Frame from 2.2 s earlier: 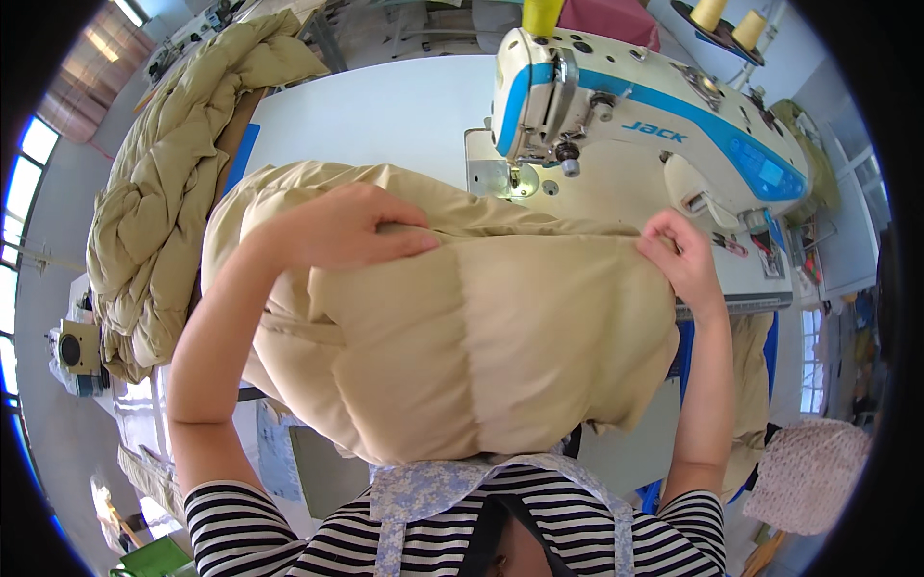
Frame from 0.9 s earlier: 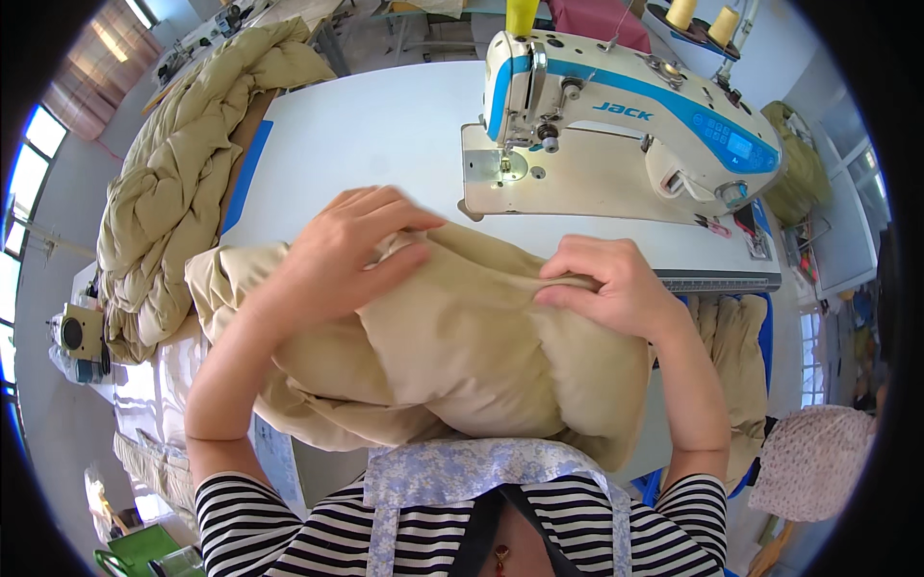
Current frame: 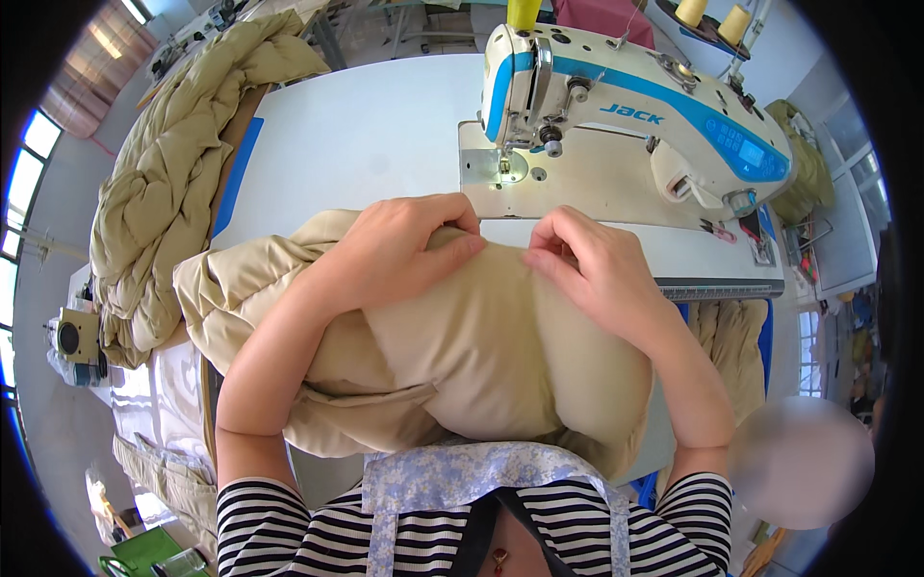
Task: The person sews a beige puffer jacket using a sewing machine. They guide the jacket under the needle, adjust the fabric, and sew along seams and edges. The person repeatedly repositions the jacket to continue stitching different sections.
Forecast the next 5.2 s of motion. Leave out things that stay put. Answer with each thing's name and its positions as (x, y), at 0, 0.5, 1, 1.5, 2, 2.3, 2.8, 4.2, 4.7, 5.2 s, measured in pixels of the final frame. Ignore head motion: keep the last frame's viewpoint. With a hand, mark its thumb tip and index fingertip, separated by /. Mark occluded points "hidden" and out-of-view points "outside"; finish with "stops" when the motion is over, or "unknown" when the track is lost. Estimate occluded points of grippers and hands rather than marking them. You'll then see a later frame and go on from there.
beige puffer jacket: (448, 339) (446, 303) (445, 278) (443, 278) (444, 279) (438, 289) (400, 302) (491, 396) (512, 379) (509, 369)
left hand: (467, 245)/(458, 235) (490, 183)/(483, 178) (490, 170)/(481, 159) (492, 164)/(485, 153) (490, 163)/(482, 152) (489, 162)/(472, 159) (451, 173)/(416, 191) (459, 311)/(447, 291) (511, 300)/(498, 271) (510, 278)/(508, 254)
right hand: (530, 259)/(545, 249) (518, 195)/(535, 198) (518, 180)/(532, 185) (516, 178)/(533, 185) (518, 176)/(534, 184) (517, 182)/(534, 187) (477, 354)/(438, 329) (633, 336)/(599, 321) (587, 267)/(616, 268) (542, 279)/(554, 255)

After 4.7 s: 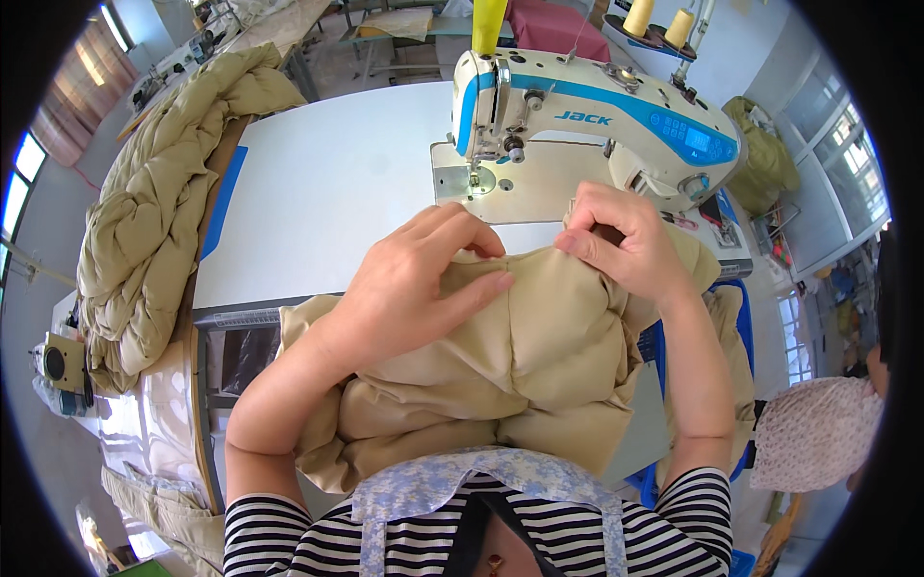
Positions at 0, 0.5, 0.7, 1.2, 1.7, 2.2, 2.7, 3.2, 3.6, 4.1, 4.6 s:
beige puffer jacket: (498, 353) (495, 348) (492, 334) (486, 316) (484, 306) (485, 303) (487, 308) (490, 305) (478, 312) (499, 451) outside
left hand: (490, 280)/(476, 256) (487, 267)/(483, 246) (479, 254)/(476, 242) (460, 212)/(445, 218) (465, 201)/(448, 205) (464, 188)/(445, 196) (456, 189)/(446, 194) (465, 188)/(447, 192) (459, 185)/(458, 223) (613, 316)/(575, 337) unknown
right hand: (554, 245)/(580, 246) (515, 264)/(524, 242) (513, 247)/(523, 232) (487, 207)/(502, 205) (487, 196)/(501, 198) (488, 194)/(510, 189) (499, 193)/(514, 192) (494, 188)/(508, 184) (503, 233)/(512, 228) outside/(732, 535) (693, 461)/(677, 417)

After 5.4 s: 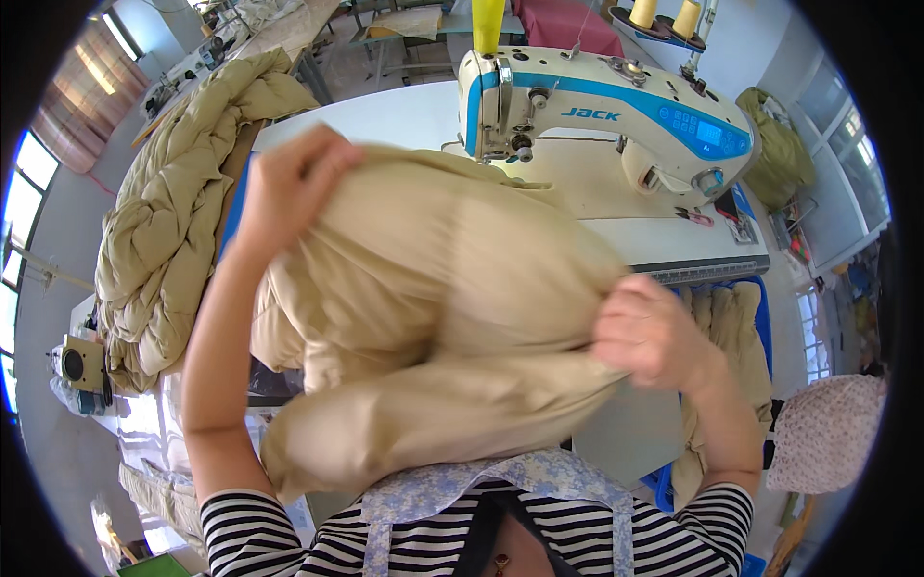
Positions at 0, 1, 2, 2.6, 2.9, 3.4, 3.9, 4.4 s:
beige puffer jacket: (440, 310) (509, 355) (465, 327) (469, 314) stops
left hand: (366, 155)/(356, 160) (573, 285)/(563, 250) (476, 204)/(462, 205) (476, 193)/(464, 201) stops
right hand: (586, 364)/(589, 358) (593, 257)/(602, 256) (498, 196)/(510, 192) (508, 176)/(504, 165) (512, 180)/(511, 174) (521, 188)/(526, 185) (516, 177)/(514, 168) (514, 171)/(511, 154)

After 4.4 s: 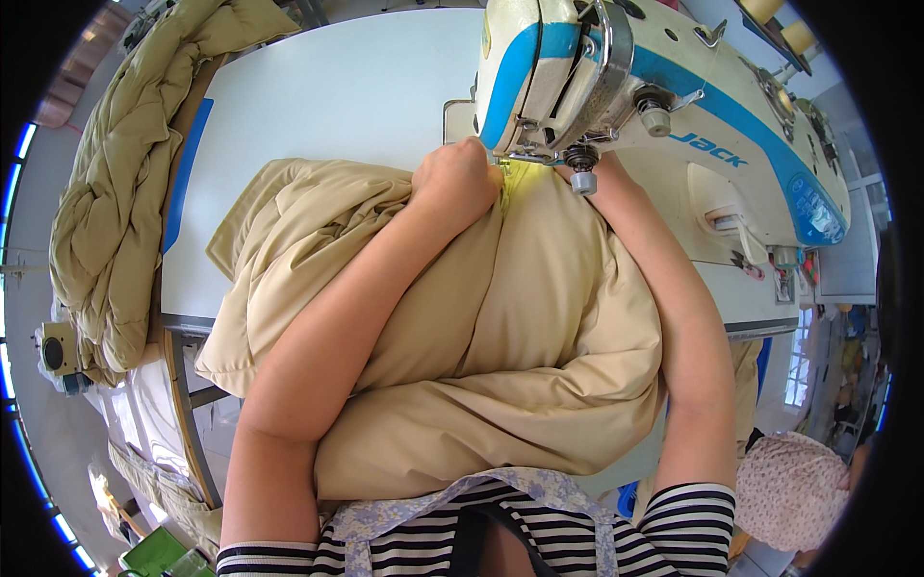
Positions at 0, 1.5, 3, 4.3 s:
beige puffer jacket: (462, 332) (436, 421) (488, 444) (447, 363)
left hand: (487, 167)/(463, 183) (429, 295)/(419, 282) (569, 322)/(579, 273) (492, 208)/(480, 207)
right hand: (543, 143)/(542, 118) (521, 396)/(549, 366) (626, 327)/(649, 319) (530, 215)/(547, 230)

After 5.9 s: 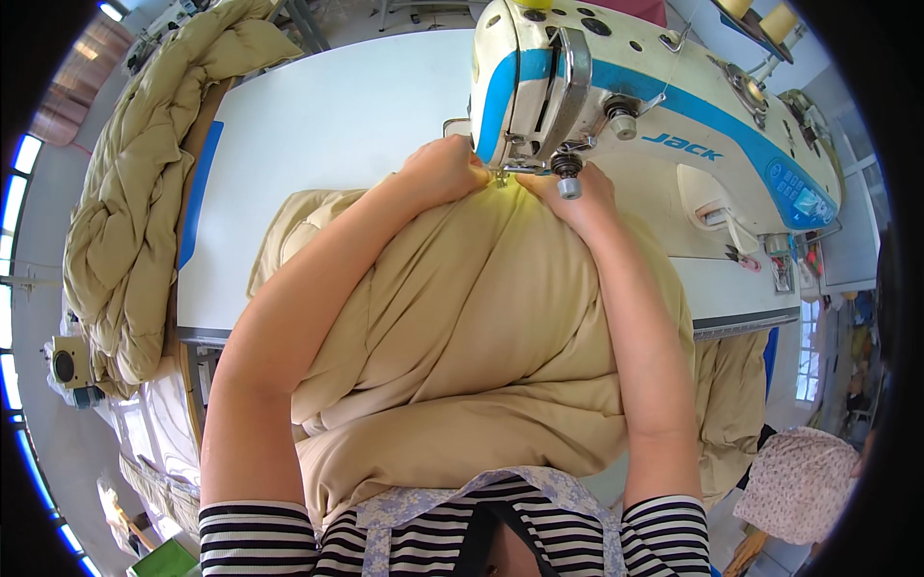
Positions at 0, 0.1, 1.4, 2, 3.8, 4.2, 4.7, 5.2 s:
beige puffer jacket: (469, 346) (469, 347) (395, 469) (171, 492) (373, 505) (185, 569) (300, 463) (362, 455)
left hand: (483, 176)/(473, 166) (483, 176)/(472, 166) (359, 530)/(351, 505) unknown
right hand: (517, 178)/(547, 176) (519, 178)/(545, 175) (674, 326)/(583, 297) unknown

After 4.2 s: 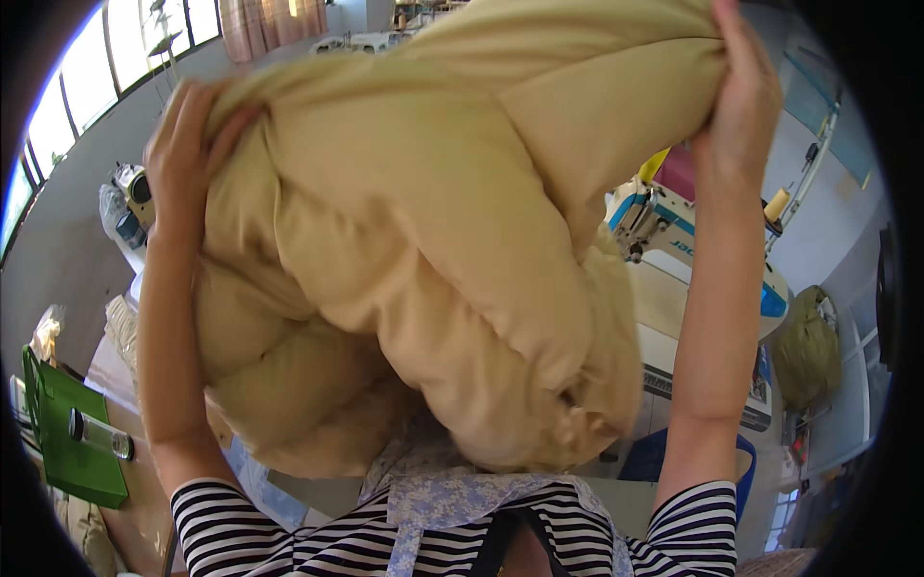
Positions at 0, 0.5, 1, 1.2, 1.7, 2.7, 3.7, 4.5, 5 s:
beige puffer jacket: (440, 245) (488, 300) (471, 365) (451, 376) (344, 309) (466, 402) (523, 358) (541, 353) (526, 379)
left hand: (249, 112)/(233, 82) (348, 238)/(343, 271) (351, 398)/(343, 421) (359, 422)/(360, 426) (314, 18)/(322, 6) (539, 290)/(547, 263) (540, 255)/(533, 242) (587, 285)/(586, 278) (577, 283)/(563, 282)
right hand: (725, 37)/(702, 33) (681, 193)/(678, 196) (587, 471)/(601, 459) (536, 369)/(522, 311) (442, 445)/(417, 417) (509, 414)/(497, 413) (604, 307)/(618, 304) (603, 290)/(611, 287) (589, 293)/(601, 300)

